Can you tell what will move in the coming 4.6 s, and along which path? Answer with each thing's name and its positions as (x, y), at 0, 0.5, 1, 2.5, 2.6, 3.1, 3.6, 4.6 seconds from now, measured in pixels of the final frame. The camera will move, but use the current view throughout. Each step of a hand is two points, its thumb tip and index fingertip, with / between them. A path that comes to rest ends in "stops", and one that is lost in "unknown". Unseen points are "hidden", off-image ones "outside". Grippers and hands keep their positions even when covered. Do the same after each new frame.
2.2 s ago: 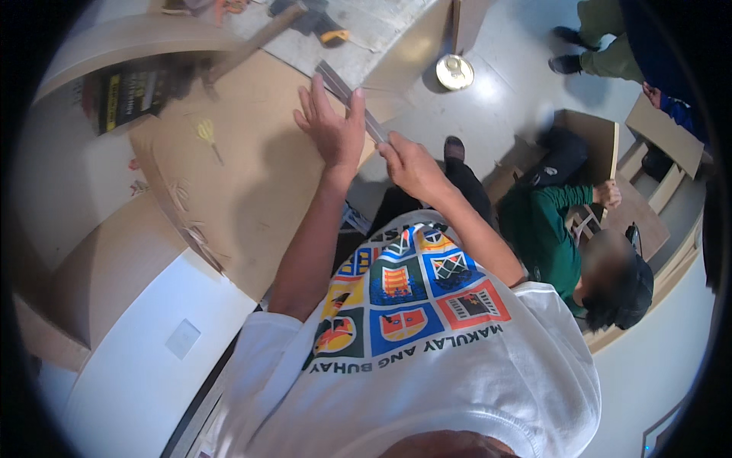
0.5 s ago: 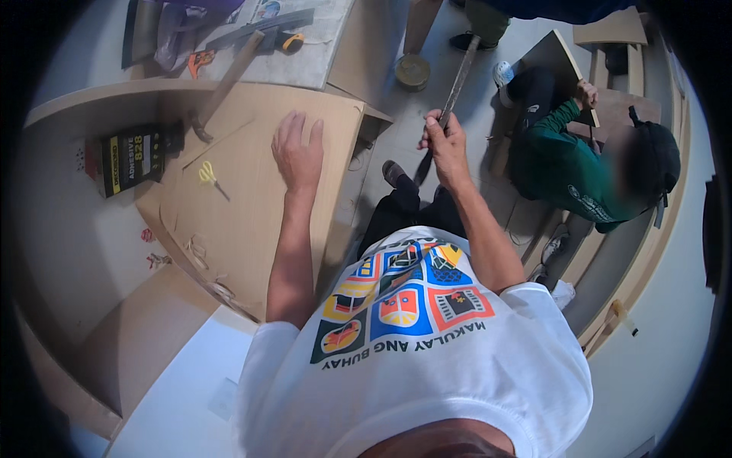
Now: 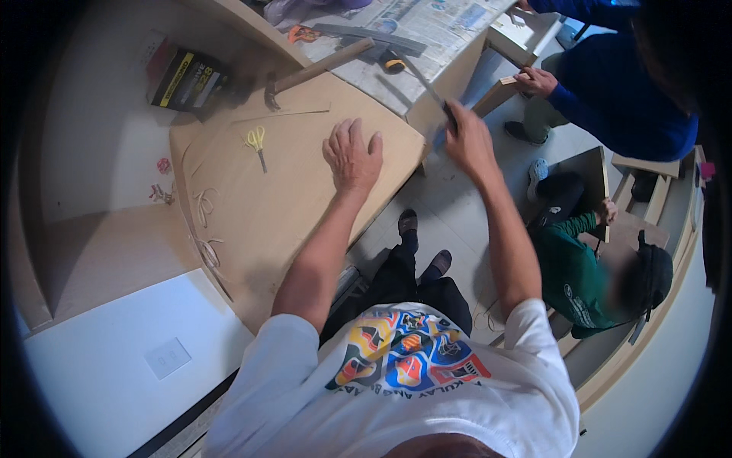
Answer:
metal file with red and black handle: (435, 95) hidden hidden hidden hidden hidden hidden (403, 13)
claw hammer with wooden handle: (315, 70) (306, 75) (401, 128) (412, 207) (413, 212) (383, 232) (376, 248) (372, 24)
left hand: (377, 137)/(356, 120) (382, 143)/(362, 124) (388, 136)/(369, 115) (369, 199)/(339, 153) (368, 198)/(339, 152) (366, 198)/(339, 153) (360, 190)/(336, 154) (366, 206)/(341, 173)
right hand: (450, 123)/(445, 103) (323, 68)/(325, 66) (409, 151)/(423, 135) (431, 176)/(419, 180) (434, 181)/(420, 186) (405, 208)/(393, 212) (375, 235)/(370, 237) (368, 29)/(367, 22)

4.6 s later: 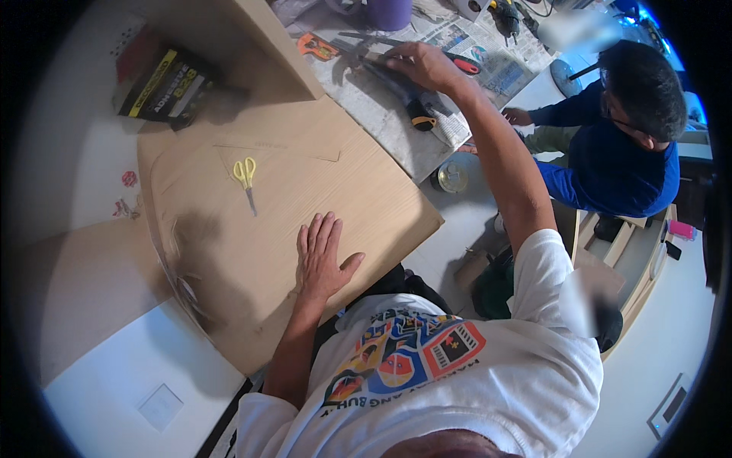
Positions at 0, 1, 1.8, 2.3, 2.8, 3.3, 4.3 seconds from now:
metal file with red and black handle: (440, 54) (449, 245) (438, 253) (434, 256) (441, 252) (473, 260) (473, 257)
claw hammer with wooden handle: (406, 60) (428, 81) stops
left hand: (358, 258)/(337, 221) (428, 184)/(412, 160) (434, 202)/(414, 156) (426, 206)/(424, 173) (428, 189)/(410, 152) (424, 212)/(428, 199) (407, 213)/(408, 207)
right hand: (397, 61)/(396, 50) (450, 282)/(452, 257) (431, 286)/(436, 259) (424, 290)/(432, 263) (424, 274)/(432, 248) (464, 283)/(471, 261) (469, 274)/(470, 253)

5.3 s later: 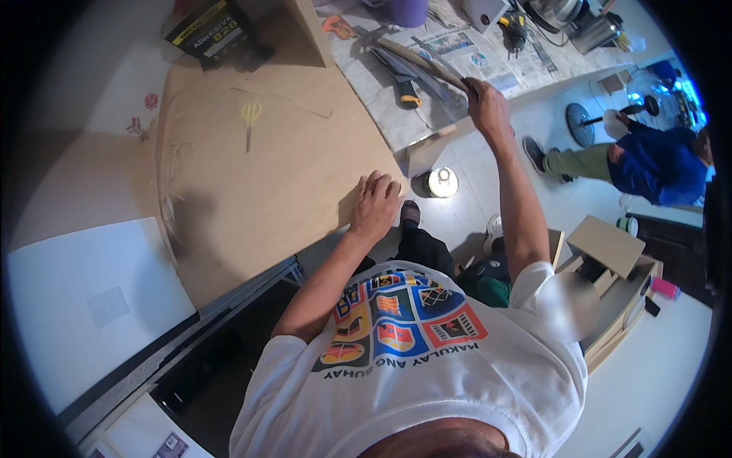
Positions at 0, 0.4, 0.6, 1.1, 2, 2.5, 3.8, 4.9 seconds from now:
metal file with red and black handle: (454, 72) (460, 47) (460, 47) hidden hidden hidden hidden hidden
black and yellow utility knife: (405, 88) (394, 76) (397, 73) (433, 217) (410, 232) (397, 226) stops
left hand: (397, 205)/(395, 188) (401, 201)/(397, 193) (409, 191)/(403, 185) (375, 164)/(374, 160) (345, 134)/(331, 116) (341, 135)/(329, 116) (396, 181)/(381, 185) (384, 183)/(374, 187)
right hand: (469, 90)/(465, 79) (395, 94)/(402, 83) (400, 85)/(405, 70) (436, 205)/(428, 208) (401, 219)/(402, 232) (390, 216)/(392, 227) (387, 204)/(385, 217) (388, 211)/(391, 221)

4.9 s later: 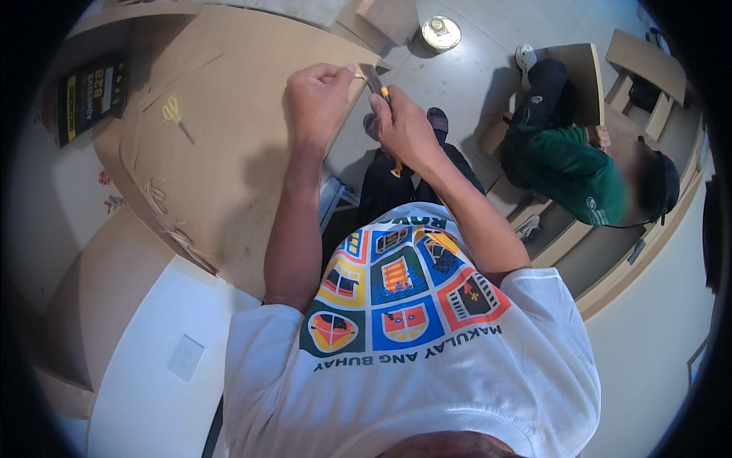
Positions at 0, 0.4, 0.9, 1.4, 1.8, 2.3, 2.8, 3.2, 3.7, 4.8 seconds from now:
black and yellow utility knife: (385, 112) (378, 119) (375, 115) (373, 126) (377, 133) (364, 124) (369, 129) (367, 134) (366, 140) (367, 154)
thin strip of wood edge banding: (357, 76) (351, 81) (360, 83) (348, 91) (341, 96) (335, 103) (334, 110) (330, 116) (326, 126) (321, 135)
left hand: (349, 69)/(343, 80) (332, 71)/(329, 83) (339, 70)/(338, 81) (329, 82)/(325, 92) (322, 85)/(320, 97) (307, 94)/(306, 105) (310, 99)/(307, 111) (302, 107)/(301, 118) (294, 117)/(293, 127) (286, 127)/(287, 136)
right hand: (372, 98)/(386, 106) (365, 103)/(378, 110) (363, 97)/(373, 111) (360, 114)/(371, 122) (366, 120)/(379, 128) (352, 112)/(364, 121) (359, 119)/(370, 127) (356, 123)/(366, 130) (355, 130)/(367, 137) (356, 144)/(368, 149)

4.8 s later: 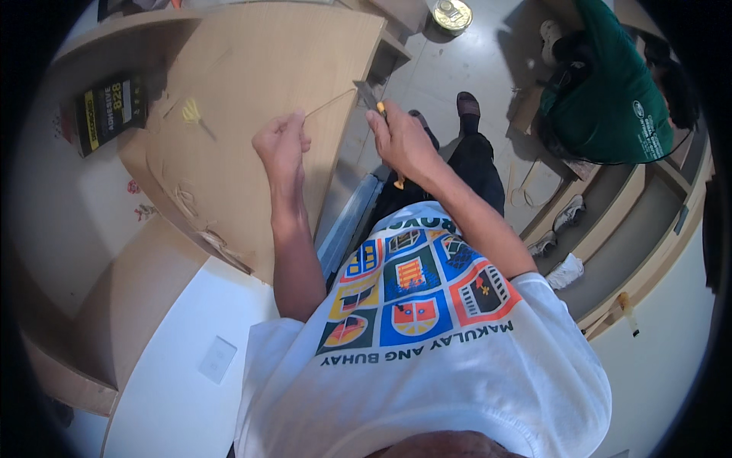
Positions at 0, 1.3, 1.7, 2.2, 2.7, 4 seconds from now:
black and yellow utility knife: (383, 125) (378, 132) (378, 129) (379, 141) (377, 139) (409, 118)
thin strip of wood edge banding: (326, 104) (318, 124) (316, 124) (314, 134) (312, 136) (301, 157)
left hand: (299, 110)/(302, 120) (284, 136)/(287, 145) (281, 137)/(284, 146) (280, 148)/(281, 157) (274, 151)/(275, 158) (263, 180)/(267, 185)
right hand: (369, 115)/(385, 121) (363, 124)/(378, 129) (361, 124)/(376, 128) (363, 131)/(378, 134) (363, 133)/(377, 138) (388, 115)/(395, 123)

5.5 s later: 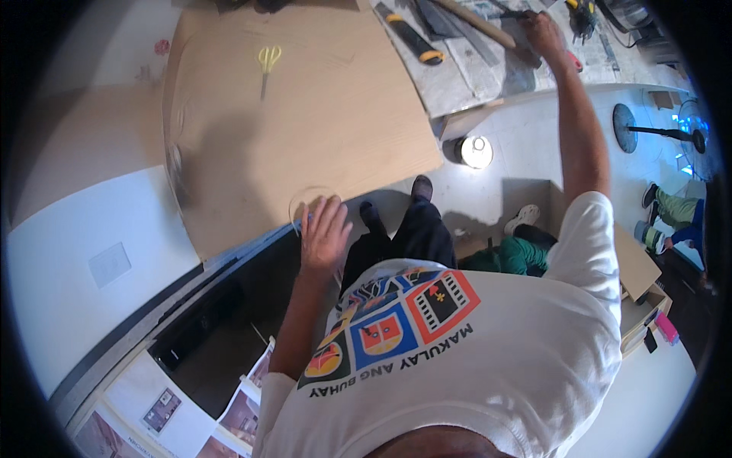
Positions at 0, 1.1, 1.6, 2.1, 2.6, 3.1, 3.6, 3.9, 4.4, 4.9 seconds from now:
metal file with red and black handle: (533, 17) (396, 174) (426, 165) (381, 196) (389, 180) (399, 185) (408, 190) (441, 146) (380, 206) (424, 170)
left hand: (345, 224)/(341, 201) (320, 125)/(292, 97) (322, 126)/(293, 98) (318, 125)/(290, 103) (319, 127)/(291, 105) (325, 125)/(299, 101) (329, 115)/(300, 92) (330, 119)/(301, 96) (331, 120)/(303, 96) (329, 127)/(302, 101)
right hand: (522, 17)/(525, 11) (390, 188)/(393, 184) (412, 172)/(414, 172) (380, 210)/(385, 204) (384, 195)/(390, 188) (414, 172)/(417, 169) (400, 199)/(405, 192) (431, 161)/(433, 166) (381, 223)/(386, 221) (416, 190)/(421, 194)

